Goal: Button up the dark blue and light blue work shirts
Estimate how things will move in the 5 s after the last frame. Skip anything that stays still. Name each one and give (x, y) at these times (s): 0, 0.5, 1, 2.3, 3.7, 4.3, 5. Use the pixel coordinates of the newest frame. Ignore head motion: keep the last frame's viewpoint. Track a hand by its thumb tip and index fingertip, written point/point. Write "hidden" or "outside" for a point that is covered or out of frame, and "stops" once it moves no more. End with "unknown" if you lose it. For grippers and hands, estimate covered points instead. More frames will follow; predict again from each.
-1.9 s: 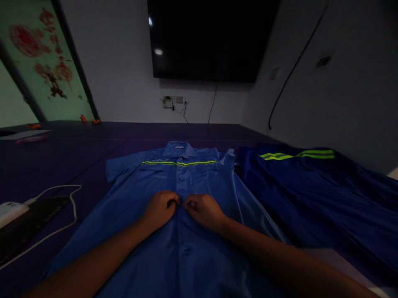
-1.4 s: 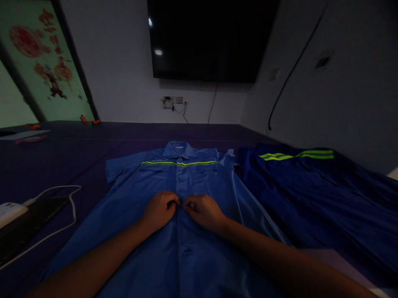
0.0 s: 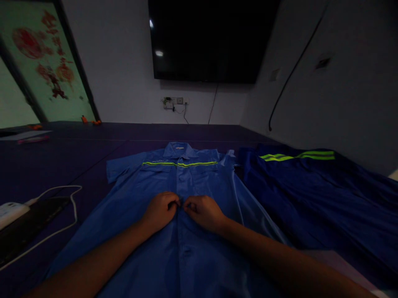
light blue work shirt: (182, 214) (181, 213) (182, 214) (182, 206) (183, 215) (184, 214) (182, 211)
right hand: (187, 210)/(184, 210) (187, 211)/(184, 210) (187, 208)/(184, 207) (195, 164)/(193, 161) (177, 226)/(195, 231) (194, 223)/(200, 231) (188, 210)/(192, 216)

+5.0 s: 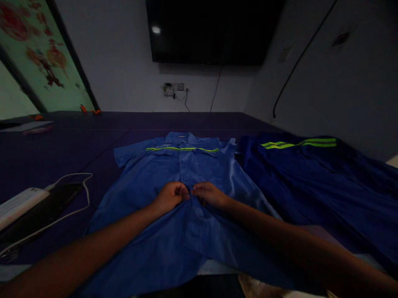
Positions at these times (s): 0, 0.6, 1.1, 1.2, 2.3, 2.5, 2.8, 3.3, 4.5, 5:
left hand: (190, 200)/(187, 198) (187, 201)/(188, 197) (187, 205)/(189, 199) (187, 205)/(189, 200) (186, 205)/(187, 202) (186, 205)/(187, 202) (186, 206)/(187, 203) (183, 207)/(186, 205) (183, 208)/(185, 201) (184, 210)/(183, 205)
right hand: (191, 194)/(195, 199) (192, 194)/(197, 205) (192, 207)/(198, 212) (193, 208)/(198, 212) (193, 203)/(195, 206) (193, 207)/(194, 207) (191, 208)/(193, 207) (192, 210)/(193, 209) stops

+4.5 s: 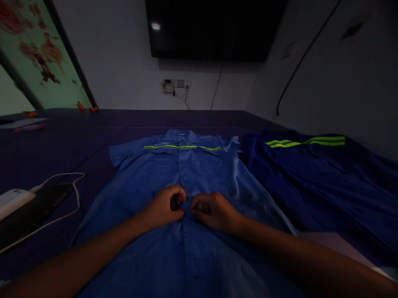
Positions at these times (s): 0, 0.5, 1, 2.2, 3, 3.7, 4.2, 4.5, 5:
left hand: (182, 211)/(184, 204) (184, 214)/(183, 209) (183, 215)/(187, 211) (183, 215)/(186, 213) (183, 217)/(183, 217) stops
right hand: (194, 215)/(192, 211) (194, 214)/(192, 213) (196, 216)/(192, 216) (201, 217)/(195, 222) (200, 222)/(198, 226) (198, 219)/(195, 222) (190, 213)/(190, 213) stops

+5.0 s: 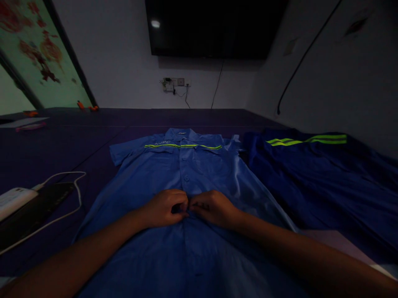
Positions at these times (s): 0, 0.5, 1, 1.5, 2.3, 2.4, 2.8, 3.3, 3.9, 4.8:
left hand: (186, 215)/(183, 214) (189, 217)/(184, 215) (193, 264)/(184, 228) (193, 271)/(198, 232) (203, 297)/(182, 267) (202, 291)/(182, 266) (200, 266)/(189, 255) (193, 214)/(191, 217) (189, 213)/(187, 211) (190, 231)/(187, 223)
right hand: (194, 210)/(189, 210) (193, 211)/(189, 210) (195, 201)/(192, 203) (197, 228)/(203, 222) (204, 280)/(210, 250) (206, 279)/(210, 253) (206, 233)/(207, 234) (197, 190)/(205, 199) (194, 197)/(199, 203) (194, 198)/(204, 209)

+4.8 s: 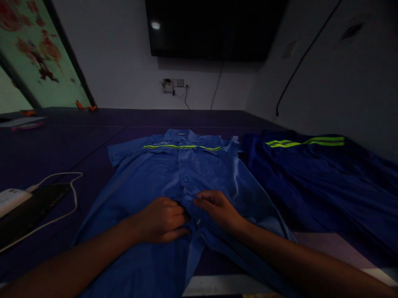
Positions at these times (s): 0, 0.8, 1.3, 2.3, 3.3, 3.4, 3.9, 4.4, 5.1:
left hand: (189, 234)/(186, 226) (189, 224)/(190, 219) (188, 213)/(186, 204) (189, 217)/(178, 211) (184, 211)/(179, 212) (184, 211)/(178, 213) (185, 213)/(182, 211) stops
right hand: (193, 200)/(204, 211) (191, 203)/(201, 214) (190, 214)/(192, 218) (192, 218)/(193, 221) (191, 215)/(196, 221) (191, 215)/(194, 220) (192, 215)/(192, 219) (196, 205)/(191, 213) (192, 211)/(196, 219)

